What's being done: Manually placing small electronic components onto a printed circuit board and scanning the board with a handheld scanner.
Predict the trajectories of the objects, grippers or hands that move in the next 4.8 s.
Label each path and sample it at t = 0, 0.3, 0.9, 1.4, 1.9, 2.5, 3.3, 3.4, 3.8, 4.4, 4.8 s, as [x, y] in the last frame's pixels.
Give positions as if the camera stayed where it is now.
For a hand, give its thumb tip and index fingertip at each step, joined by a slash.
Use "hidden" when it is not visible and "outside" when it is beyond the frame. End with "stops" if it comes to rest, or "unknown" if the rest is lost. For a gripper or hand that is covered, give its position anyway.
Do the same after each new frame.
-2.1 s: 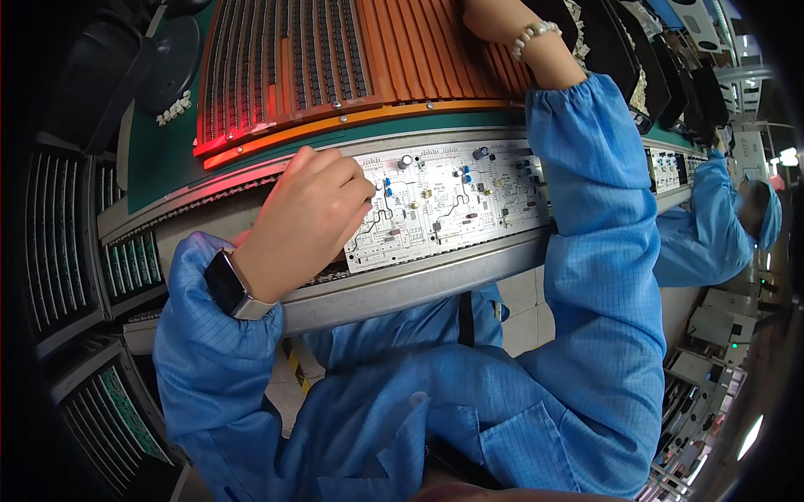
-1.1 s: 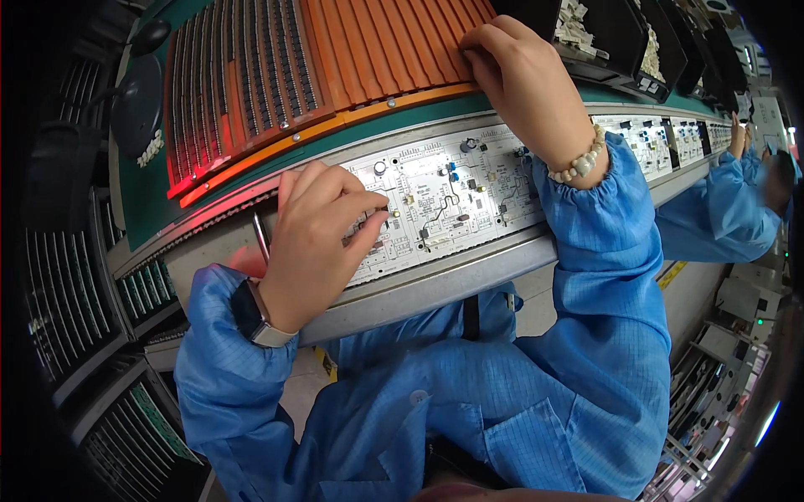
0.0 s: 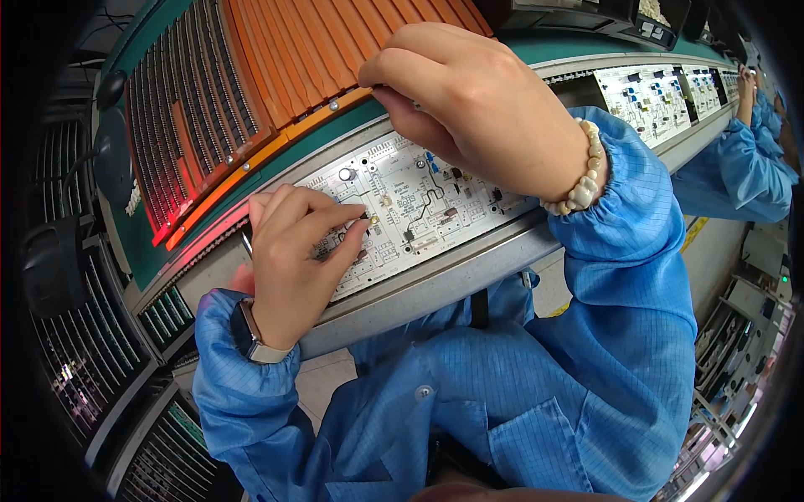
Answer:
small white connector: hidden hidden hidden hidden hidden hidden hidden hidden hidden [229, 204] [276, 208]
left hand: [353, 229]/[354, 212] [354, 230]/[356, 212] [363, 225]/[363, 212] [356, 247]/[371, 199] [162, 225]/[162, 201] [140, 210]/[129, 206] [142, 211]/[137, 211] [142, 218]/[137, 218] [128, 217]/[123, 205] [228, 219]/[218, 188] [274, 218]/[269, 193]
right hand: [389, 102]/[385, 84] [391, 105]/[395, 90] [415, 169]/[409, 159] [418, 163]/[407, 152] [416, 178]/[404, 163] [375, 261]/[354, 255] [422, 216]/[365, 203] [440, 184]/[372, 170] outside outside outside

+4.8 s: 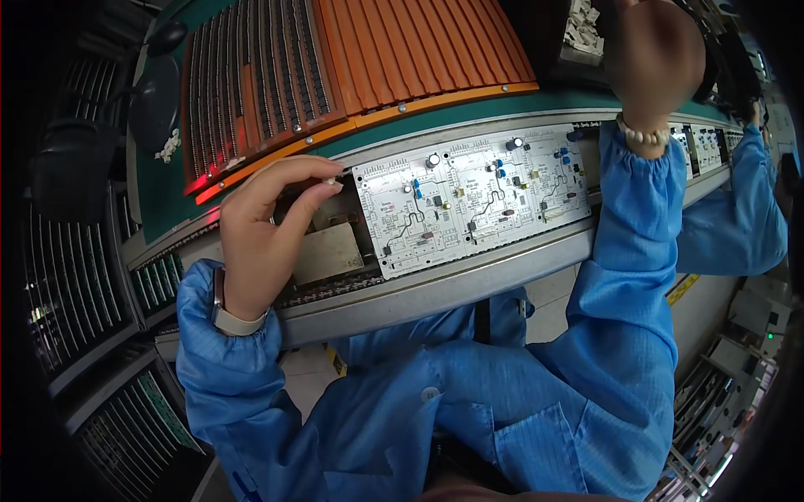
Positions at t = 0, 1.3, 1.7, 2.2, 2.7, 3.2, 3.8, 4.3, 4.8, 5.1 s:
white printed circuit board: [481, 196] [481, 193] [530, 178] [555, 181] [550, 182] [543, 184] [558, 173] [497, 185] [503, 186] [514, 183]
left hand: [327, 191]/[329, 166] [351, 204]/[352, 189] [344, 216]/[344, 204] [340, 254]/[346, 231] [335, 267]/[341, 236] [325, 279]/[330, 252] [152, 177]/[152, 173] [159, 164]/[157, 160] [142, 173]/[141, 162] [154, 179]/[154, 169]
right hand: outside [442, 238]/[377, 245] [490, 226]/[441, 221] [513, 224]/[478, 217] [501, 228]/[482, 217] [492, 237]/[474, 221] [489, 202]/[479, 207] [401, 222]/[389, 216] [451, 243]/[440, 231] [449, 241]/[441, 230]

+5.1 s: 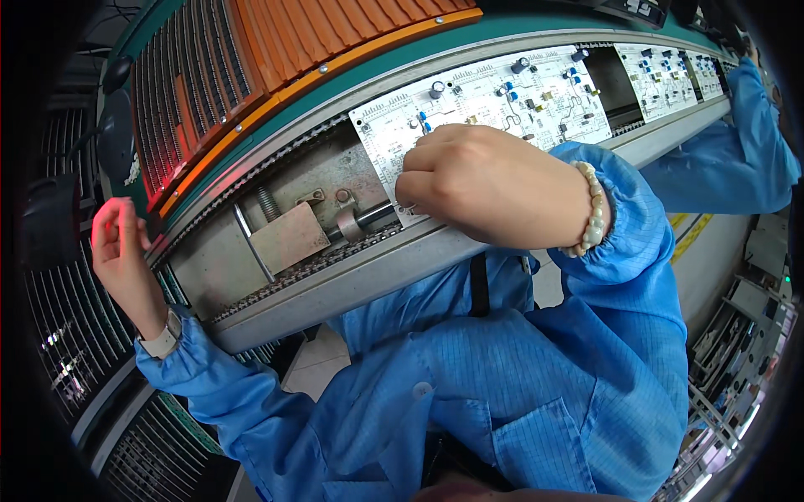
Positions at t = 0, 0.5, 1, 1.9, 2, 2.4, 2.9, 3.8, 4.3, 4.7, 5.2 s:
white printed circuit board: hidden hidden hidden hidden hidden hidden hidden [189, 405] [198, 401] [225, 384] [231, 349]
small white connector: hidden [309, 157] [378, 162] [361, 154] [357, 146] hidden hidden hidden hidden hidden hidden
long white connector: hidden hidden [449, 202] [432, 198] [432, 198] [432, 198] hidden hidden hidden hidden hidden
left hand: [126, 206]/[124, 196] [300, 164]/[312, 145] [374, 172]/[373, 154] [355, 163]/[354, 143] [355, 163]/[354, 136] [313, 181]/[302, 146] [236, 330]/[225, 317] [205, 406]/[195, 410] [220, 413]/[210, 414] [256, 430]/[245, 429] [222, 374]/[217, 360]
right hand: [434, 200]/[421, 189] [432, 212]/[424, 203] [467, 212]/[463, 193] [570, 241]/[579, 228] [582, 248]/[594, 238] [520, 241]/[521, 233] [390, 252]/[387, 250] [154, 220]/[147, 219] [195, 214]/[176, 210] [229, 351]/[175, 348] [228, 319]/[219, 294]

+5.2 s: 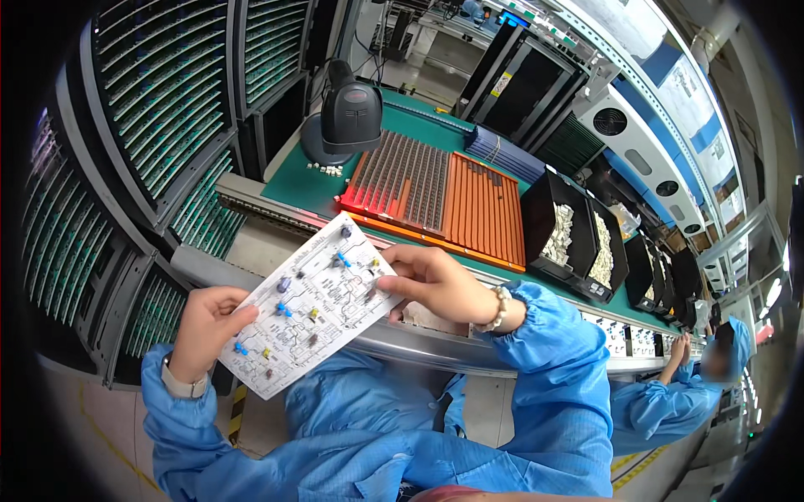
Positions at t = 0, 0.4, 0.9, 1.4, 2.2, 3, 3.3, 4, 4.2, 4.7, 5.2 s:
white printed circuit board: [312, 305] [308, 238] [288, 197] [291, 195] [339, 181] [388, 183] [391, 189] [353, 286] [350, 283] [365, 284] [365, 284]
left hand: [251, 311]/[256, 302] [213, 258]/[226, 248] [208, 223]/[211, 207] [204, 221]/[209, 204] [257, 190]/[263, 175] [313, 179]/[320, 169] [316, 183]/[324, 173] [279, 270]/[278, 253] [276, 266]/[276, 250] [375, 211]/[382, 200] [362, 212]/[389, 193]
right hand: [379, 285]/[365, 275] [381, 219]/[372, 220] [355, 197]/[343, 179] [359, 195]/[350, 181] [420, 191]/[410, 182] [473, 194]/[462, 193] [478, 201]/[467, 200] [418, 320]/[435, 324] [412, 319]/[430, 322] [488, 227]/[497, 221] [499, 203]/[498, 196]

